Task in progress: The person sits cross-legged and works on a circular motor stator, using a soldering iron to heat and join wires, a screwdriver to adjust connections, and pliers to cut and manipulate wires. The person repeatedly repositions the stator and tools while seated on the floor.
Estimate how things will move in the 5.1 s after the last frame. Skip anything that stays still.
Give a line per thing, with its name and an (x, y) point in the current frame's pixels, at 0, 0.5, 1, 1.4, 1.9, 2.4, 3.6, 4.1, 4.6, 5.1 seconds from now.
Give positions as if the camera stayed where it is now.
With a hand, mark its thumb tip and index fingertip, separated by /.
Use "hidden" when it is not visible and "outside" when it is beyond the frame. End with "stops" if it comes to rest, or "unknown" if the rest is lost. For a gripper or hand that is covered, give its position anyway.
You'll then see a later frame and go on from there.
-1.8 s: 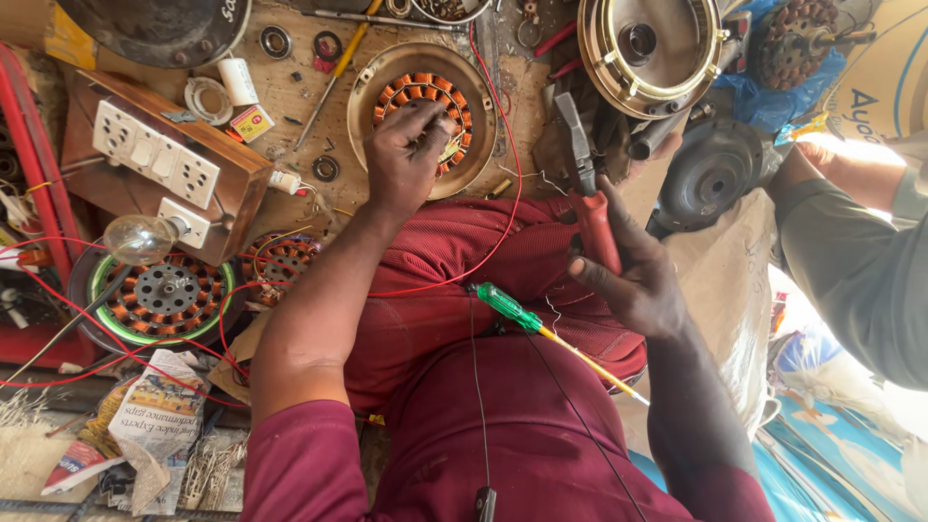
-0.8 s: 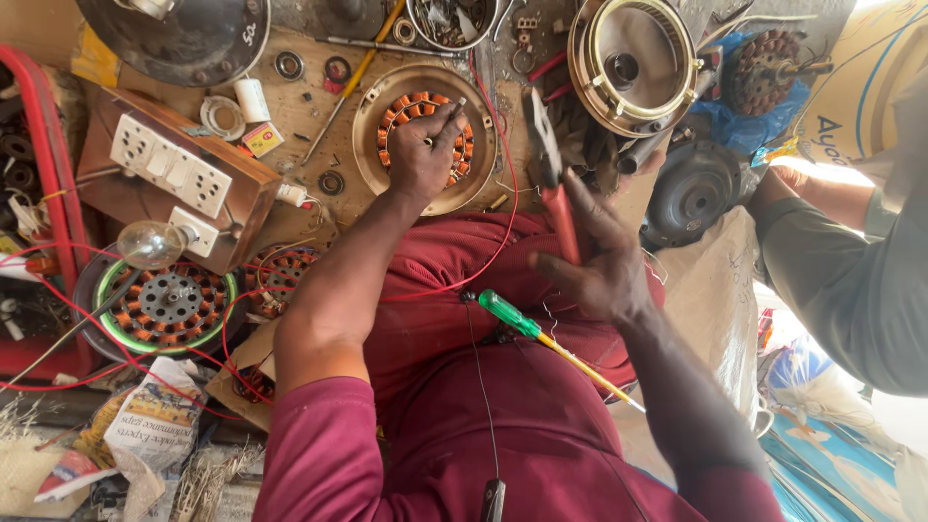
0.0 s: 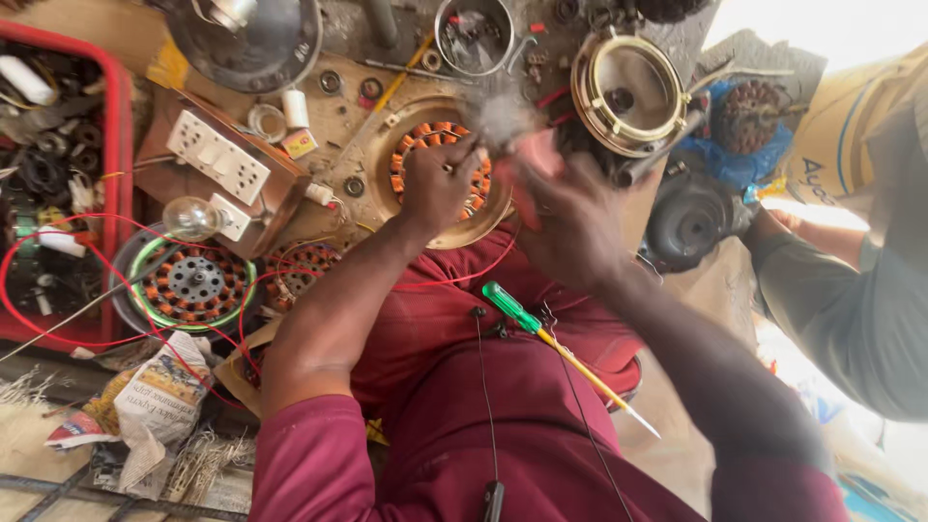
blue motor stator with copper coils and shaft: (439, 171) (442, 167) (391, 178) (330, 188) (348, 201) (484, 219) (576, 196) (668, 282) (657, 306) (654, 300)
red-handled pliers: (522, 152) (634, 169) (618, 167) (682, 180) (566, 191) (588, 193) stops
small yellow and silver tool: hidden (397, 117) (321, 155) (246, 175) (278, 174) (430, 166) (346, 179) stops
left hand: (481, 154)/(480, 143) (414, 114)/(420, 120) (322, 151)/(335, 142) (230, 175)/(250, 160) (266, 173)/(284, 163) (411, 159)/(433, 154) (540, 242)/(540, 177) (653, 304)/(675, 258) (651, 327)/(675, 287) (639, 318)/(660, 287)
right hand: (524, 189)/(529, 105) (646, 218)/(617, 143) (627, 244)/(600, 166) (667, 237)/(669, 165) (571, 221)/(585, 204) (551, 193)/(453, 169) (655, 177)/(542, 163) (721, 272)/(610, 274) (660, 333)/(682, 294) (660, 325)/(678, 288)

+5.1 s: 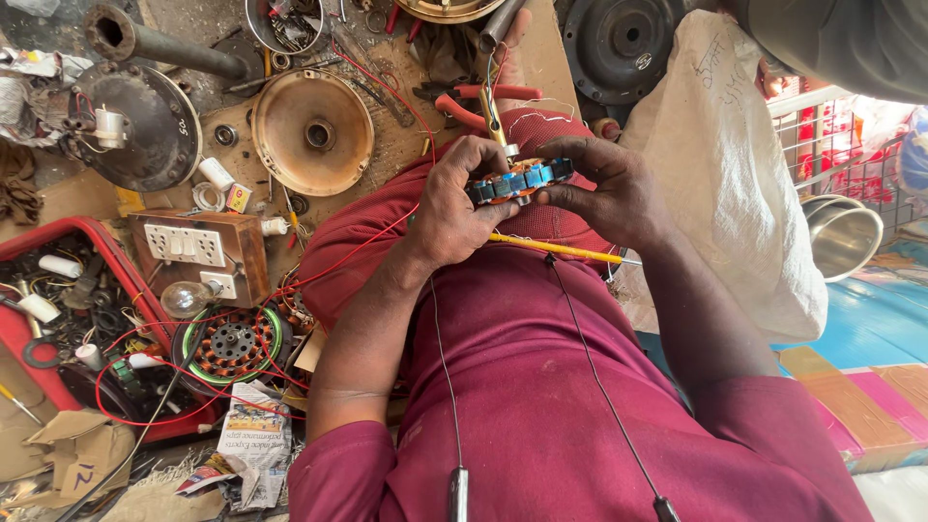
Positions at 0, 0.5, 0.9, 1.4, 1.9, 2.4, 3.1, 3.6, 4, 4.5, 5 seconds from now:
blue motor stator with copper coils and shaft: (519, 181) (515, 172) (517, 167) (521, 166) (477, 215) (505, 186) (472, 195) (467, 200) (479, 184) (495, 191) (511, 182)
bronze dish-shaped motor cover: (313, 132) (313, 132) (313, 132) (313, 132) (313, 132) (313, 132) (313, 132) (333, 136) (299, 109) (327, 28) (265, 143)
left hand: (517, 207)/(502, 168) (516, 201)/(495, 164) (515, 197)/(497, 156) (525, 198)/(506, 160) (504, 252)/(484, 226) (523, 231)/(523, 185) (486, 205)/(490, 171) (489, 215)/(491, 182) (486, 210)/(500, 193) (511, 194)/(528, 184) (529, 191)/(550, 172)
right hand: (544, 201)/(543, 153) (536, 188)/(537, 144) (533, 184)/(536, 142) (545, 186)/(546, 143) (483, 84)/(478, 62) (353, 145)/(344, 148) (412, 156)/(401, 160) (396, 134)/(410, 138) (362, 64)/(377, 61) (390, 60)/(393, 62) (382, 121)/(390, 123)

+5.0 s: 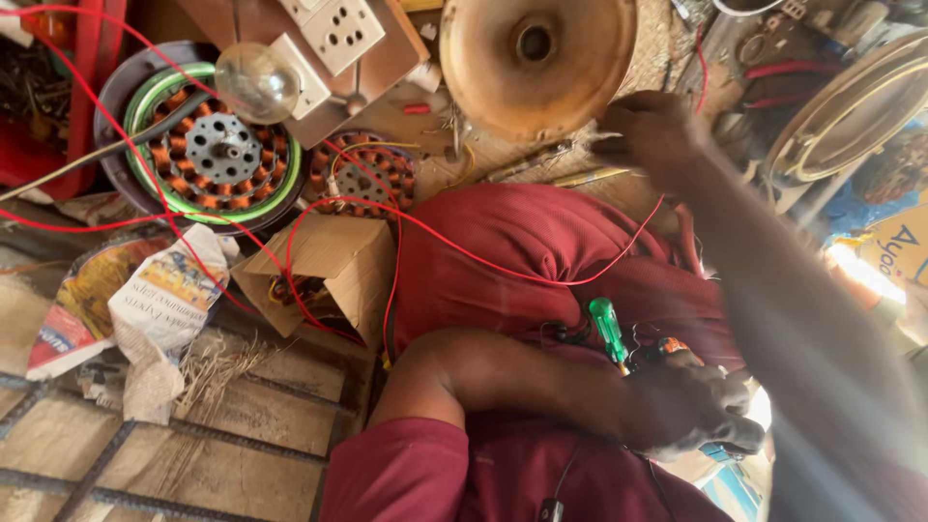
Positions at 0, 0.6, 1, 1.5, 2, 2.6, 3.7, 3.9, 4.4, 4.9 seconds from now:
blue motor stator with copper coils and shaft: (699, 394) (686, 399) (687, 394) (696, 414) (698, 410) (711, 410) (754, 411) (755, 422) (743, 442) (734, 440)
shiny brass-ringed motor housing: (848, 116) (894, 116) outside outside outside outside outside outside hidden hidden
yellow-handled screwdriver: hidden (824, 101) (824, 101) (823, 105) (822, 108) hidden (823, 458) (840, 464) (869, 436) (847, 430)
left hand: (724, 447)/(751, 456) (687, 436)/(718, 446) (682, 430)/(718, 443) (680, 443)/(721, 452) (687, 437)/(720, 445) (704, 413)/(741, 408) (725, 414)/(774, 406) (727, 422)/(778, 423) (717, 450)/(761, 442) (709, 445)/(748, 444)
right hand: (614, 116)/(612, 118) (819, 154)/(867, 154) outside (827, 34)/outside (925, 36)/outside (847, 240)/(856, 232) (814, 451)/(825, 438) (829, 455)/(838, 442) (842, 433)/outside (823, 428)/(906, 371)

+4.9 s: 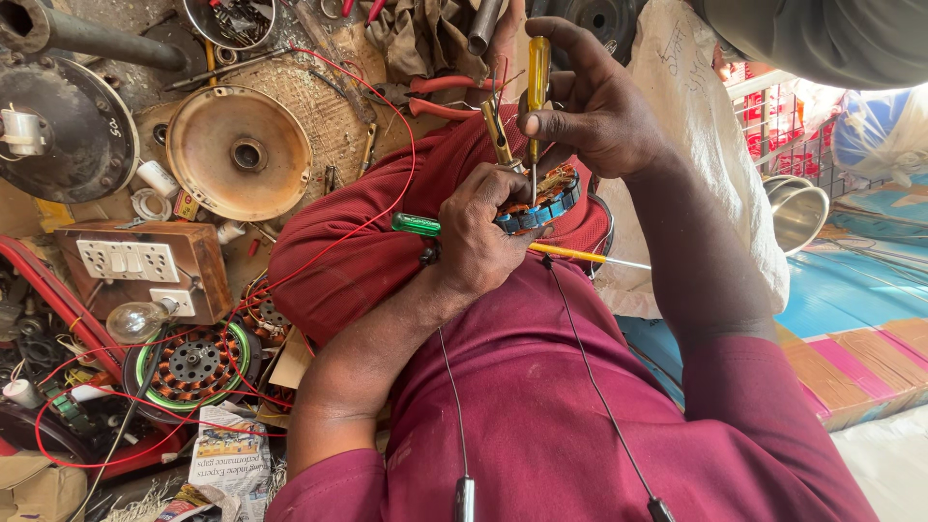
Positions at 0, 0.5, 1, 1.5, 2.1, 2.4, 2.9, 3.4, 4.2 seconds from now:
right hand: (530, 123)/(531, 22) (526, 126)/(526, 21) (525, 118)/(525, 18) (523, 126)/(517, 25) (519, 119)/(518, 16) (520, 124)/(518, 19) (516, 110)/(510, 17) (513, 116)/(507, 19) (513, 128)/(506, 32)

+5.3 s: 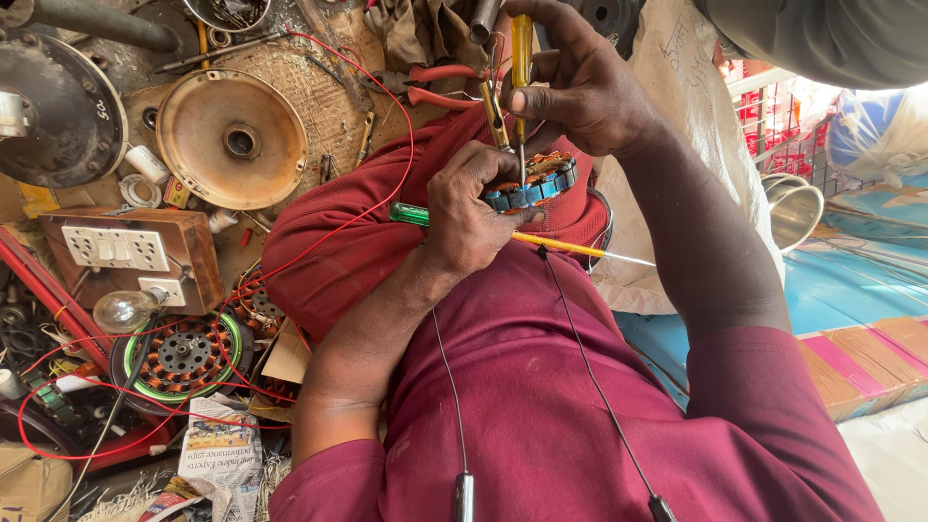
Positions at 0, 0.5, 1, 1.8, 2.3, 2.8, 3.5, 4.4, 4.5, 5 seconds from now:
blue motor stator with copper coils and shaft: (528, 183) (528, 183) (530, 184) (533, 179) (529, 178) (526, 172) (523, 157) (532, 194) stops
yellow-handled screwdriver: (521, 84) (521, 81) (519, 86) (512, 85) (516, 78) (515, 64) (507, 52) (519, 102) stops
left hand: (547, 214)/(521, 174) (546, 215)/(522, 177) (548, 217)/(524, 177) (548, 211)/(521, 173) (545, 212)/(519, 172) (539, 202)/(513, 162) (534, 188)/(507, 140) (546, 221)/(518, 198) stops
right hand: (517, 97)/(510, 5) (515, 103)/(508, 2) (514, 108)/(508, 8) (508, 107)/(498, 4) (511, 98)/outside (505, 85)/outside (496, 59)/outside (509, 135)/(508, 16) (508, 136)/(508, 18) (506, 139)/(503, 24)

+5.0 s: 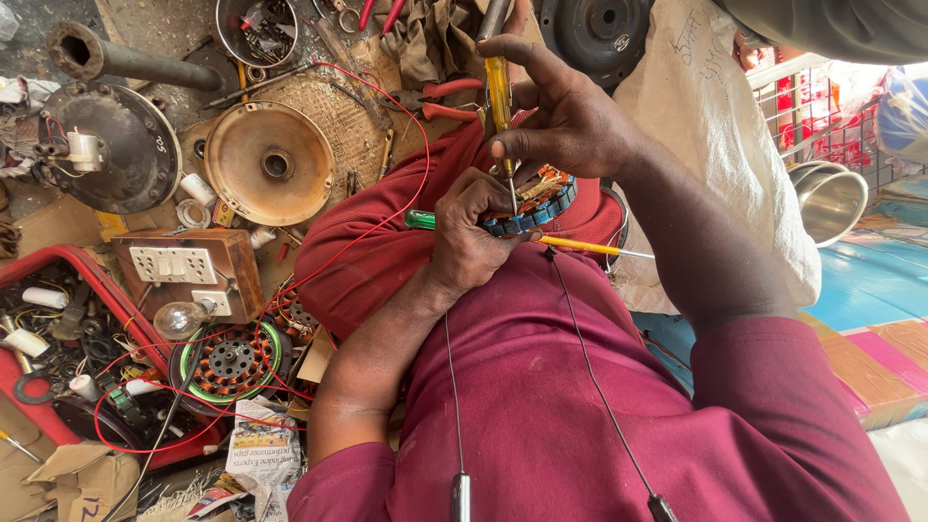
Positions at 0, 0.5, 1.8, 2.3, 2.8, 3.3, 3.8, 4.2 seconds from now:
blue motor stator with copper coils and shaft: (528, 203) (528, 205) (495, 164) stops
yellow-handled screwdriver: (502, 119) (505, 122) (590, 93) (514, 134) (507, 144) (508, 153) (584, 74) (573, 133)
left hand: (543, 228)/(513, 210) (544, 231)/(512, 212) (514, 189)/(474, 157) (517, 189)/(479, 156) (519, 188)/(483, 152) (524, 192)/(488, 154) (519, 187)/(483, 152) (514, 186)/(471, 154)
right hand: (493, 149)/(485, 44) (495, 153)/(486, 46) (541, 117)/(537, 101) (494, 155)/(486, 141) (498, 164)/(489, 140) (500, 166)/(496, 142) (541, 87)/(537, 89) (529, 181)/(517, 139)

